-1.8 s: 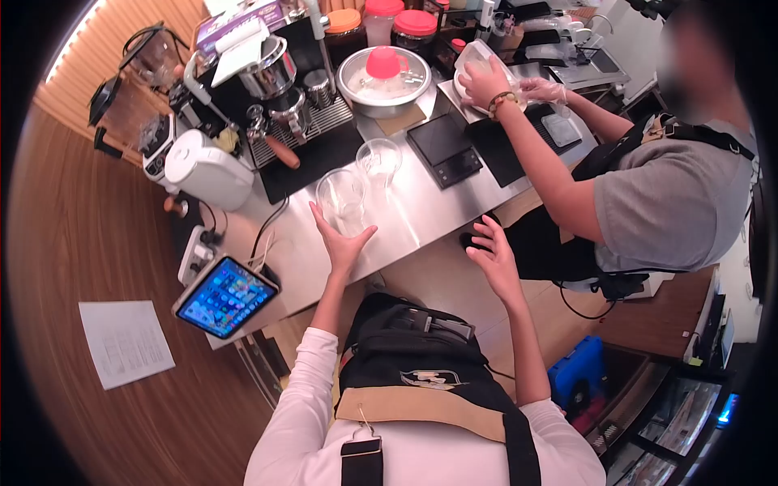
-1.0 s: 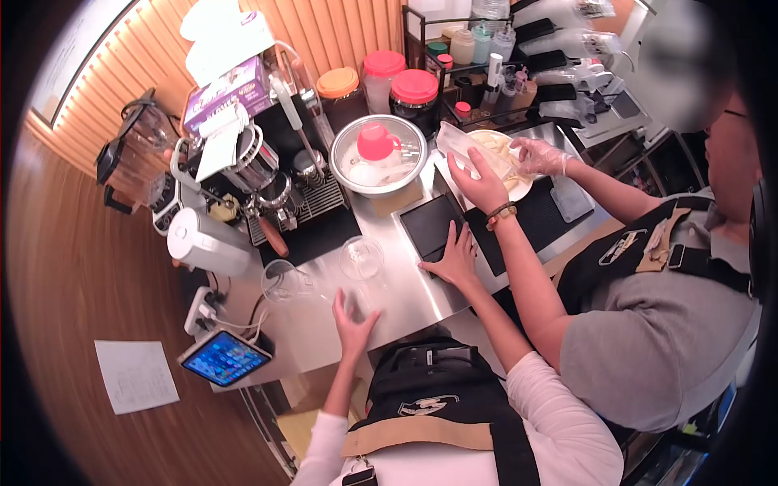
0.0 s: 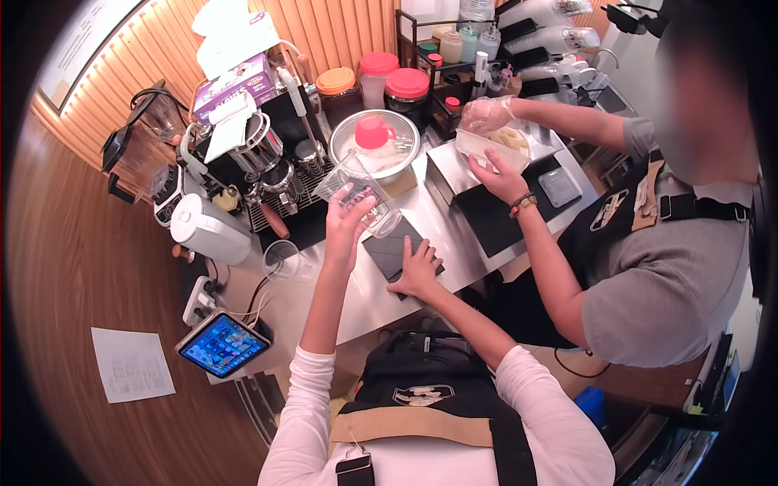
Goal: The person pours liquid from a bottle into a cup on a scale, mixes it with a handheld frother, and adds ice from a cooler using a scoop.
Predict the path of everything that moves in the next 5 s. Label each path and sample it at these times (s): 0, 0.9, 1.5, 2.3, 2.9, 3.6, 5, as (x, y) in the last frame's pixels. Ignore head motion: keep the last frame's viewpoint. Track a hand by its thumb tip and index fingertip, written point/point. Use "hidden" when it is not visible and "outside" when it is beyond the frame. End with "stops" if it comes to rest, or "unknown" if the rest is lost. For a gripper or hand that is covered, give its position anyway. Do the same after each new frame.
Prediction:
large clear plastic cup: (288, 261) (288, 261) (288, 261) (288, 265) (367, 237) stops
clear plastic cup: (359, 198) (368, 233) (331, 219) (324, 234) stops
black digital scale: (401, 255) (383, 263) stops
stainless steel fridge door: hidden hidden hidden hidden (334, 355) (414, 315) (372, 399)
left hand: (368, 200)/(352, 185) (389, 252)/(358, 222) (348, 226)/(316, 219) (309, 272)/(268, 267) (393, 256)/(351, 238) (412, 313)/(424, 299) (401, 431)/(386, 439)
right hand: (392, 289)/(411, 237) (445, 308)/(471, 280) (451, 328)/(476, 293) (467, 329)/(488, 300) (501, 351)/(517, 323) (577, 390)/(571, 378) (404, 303)/(397, 293)

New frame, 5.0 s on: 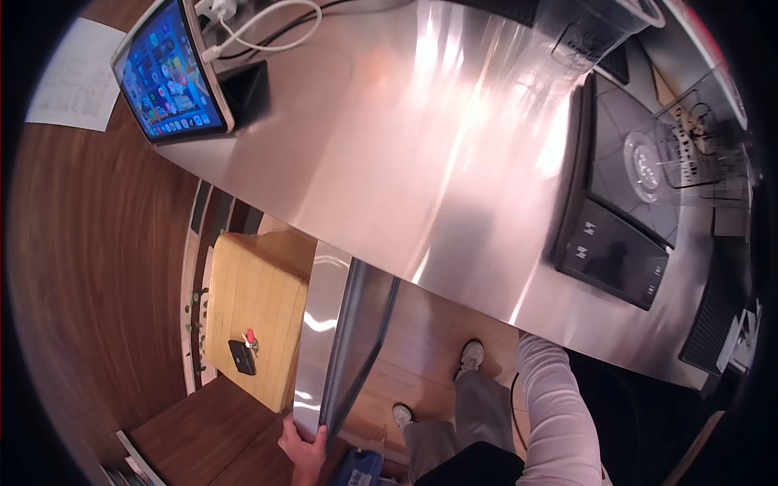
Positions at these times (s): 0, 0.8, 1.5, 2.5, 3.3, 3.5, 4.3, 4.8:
black digital scale: (620, 200) (620, 200) (620, 200) (620, 200) (637, 196) (655, 213) (659, 231) (659, 231)
stainless steel fridge door: (337, 340) (400, 388) (452, 440) hidden hidden hidden hidden hidden
plastic bottle with pink lid: hidden (525, 467) outside outside hidden hidden hidden hidden
left hand: (326, 426)/(298, 414) (436, 450)/(407, 423) outside/(582, 412) unknown
right hand: (490, 249)/(493, 229) outside/(543, 472) unknown

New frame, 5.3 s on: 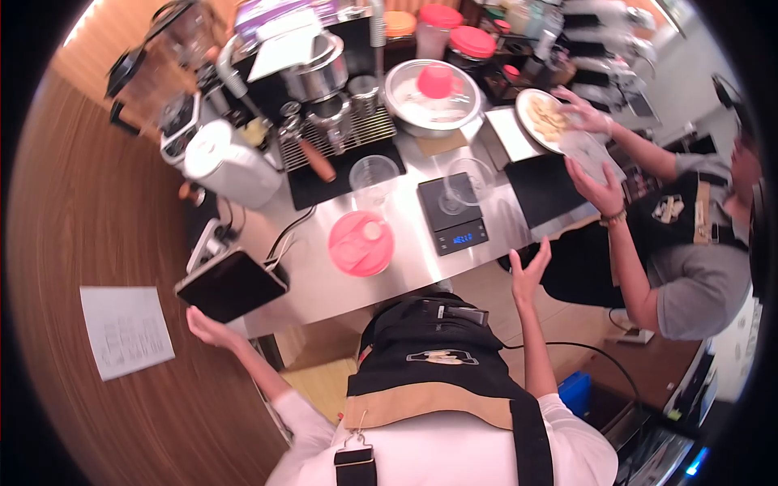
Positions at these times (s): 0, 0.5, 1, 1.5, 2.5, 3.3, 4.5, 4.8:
plastic bottle with pink lid: (362, 244) (363, 247) (367, 253) (435, 206) (442, 200) (443, 200) (440, 192) (441, 193)
left hand: (192, 311)/(191, 308) (385, 275)/(329, 243) (393, 253)/(351, 244) (444, 228)/(433, 182) (441, 225)/(441, 182) (441, 224)/(440, 182) (444, 216)/(436, 172) (450, 216)/(439, 171)
right hand: (513, 252)/(546, 237) (499, 260)/(498, 235) (436, 284)/(409, 242) (482, 246)/(496, 178) (474, 248)/(499, 185) (468, 250)/(492, 186) (468, 245)/(497, 181) (468, 245)/(498, 181)

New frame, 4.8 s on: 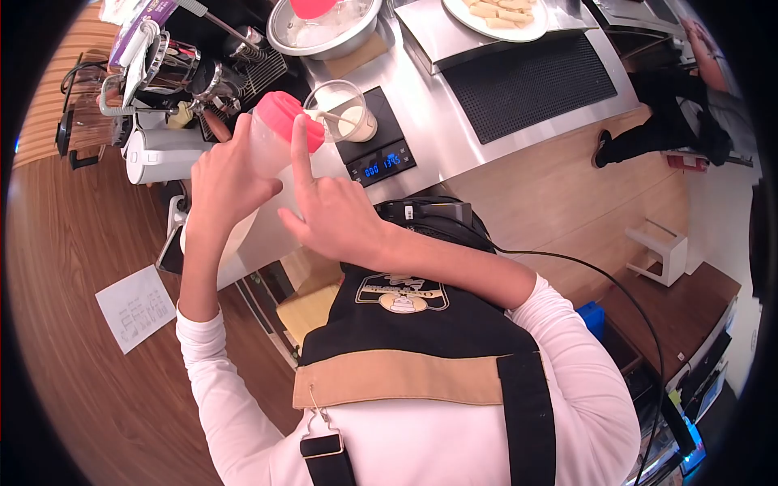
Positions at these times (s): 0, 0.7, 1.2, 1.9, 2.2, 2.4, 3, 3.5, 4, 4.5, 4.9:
stainless steel fridge door: hidden hidden hidden hidden hidden hidden hidden hidden (396, 236) (380, 269) (385, 270)
plastic bottle with pink lid: (265, 151) (266, 154) (262, 153) (262, 144) (254, 175) (258, 202) (237, 205) (233, 200) stops
left hand: (280, 174)/(252, 129) (279, 177)/(253, 132) (265, 184)/(246, 134) (294, 162)/(247, 140) (291, 170)/(245, 140) (281, 200)/(240, 181) (254, 199)/(234, 191) (253, 198)/(221, 190) (322, 333)/(297, 335) (316, 356)/(297, 353) (323, 350)/(321, 344)
right hand: (290, 211)/(310, 119) (290, 215)/(311, 122) (290, 214)/(306, 121) (287, 222)/(257, 149) (304, 203)/(265, 135) (291, 218)/(244, 176) (397, 208)/(387, 174) (419, 203)/(413, 181) (428, 292)/(425, 266) (438, 328)/(439, 312) (401, 336)/(399, 328)

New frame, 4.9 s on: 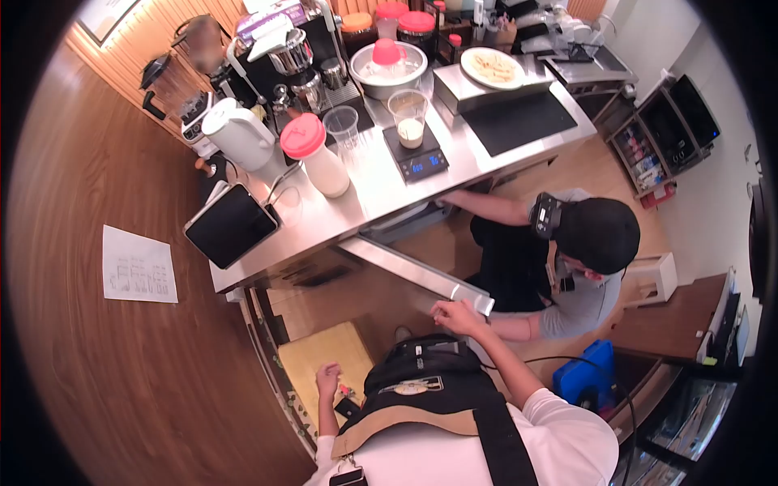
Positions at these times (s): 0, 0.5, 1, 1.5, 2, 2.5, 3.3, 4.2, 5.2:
stainless steel fridge door: (413, 277) (414, 274) (414, 274) (404, 279) (401, 294) (391, 304) (375, 313) (368, 319) (368, 324)
left hand: (337, 369)/(336, 363) (341, 384)/(350, 396) (369, 369)/(370, 375) (351, 376)/(349, 377) (355, 346)/(356, 348) (366, 433)/(367, 434) (356, 430)/(360, 432) (361, 436)/(365, 439) (360, 434)/(364, 433)
right hand: (438, 319)/(435, 314) (480, 356)/(480, 359) (491, 328)/(495, 315) (465, 322)/(472, 308) (458, 336)/(454, 329) (440, 357)/(438, 348) (410, 384)/(405, 369) (389, 396)/(400, 358) (387, 402)/(391, 365)

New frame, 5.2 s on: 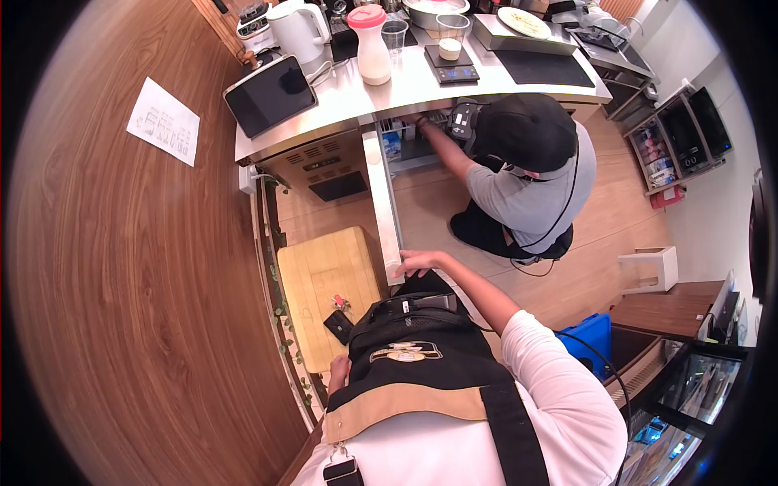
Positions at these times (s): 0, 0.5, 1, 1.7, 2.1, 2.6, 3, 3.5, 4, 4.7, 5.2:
left hand: (346, 354)/(351, 354) (346, 355)/(349, 355) (347, 359)/(352, 357) (347, 354)/(351, 354) (349, 357)/(354, 358) (349, 345)/(353, 348) (371, 274)/(364, 267) (391, 277)/(366, 249) (383, 276)/(361, 252) (366, 269)/(350, 251) (373, 271)/(351, 247)
right hand: (394, 279)/(401, 252) (393, 279)/(401, 252) (395, 282)/(401, 252) (397, 286)/(405, 261) (397, 285)/(406, 257) (395, 287)/(405, 264) (385, 289)/(392, 275) (407, 290)/(401, 270) (499, 329)/(503, 324) (522, 321)/(524, 316) (523, 338)/(524, 336)

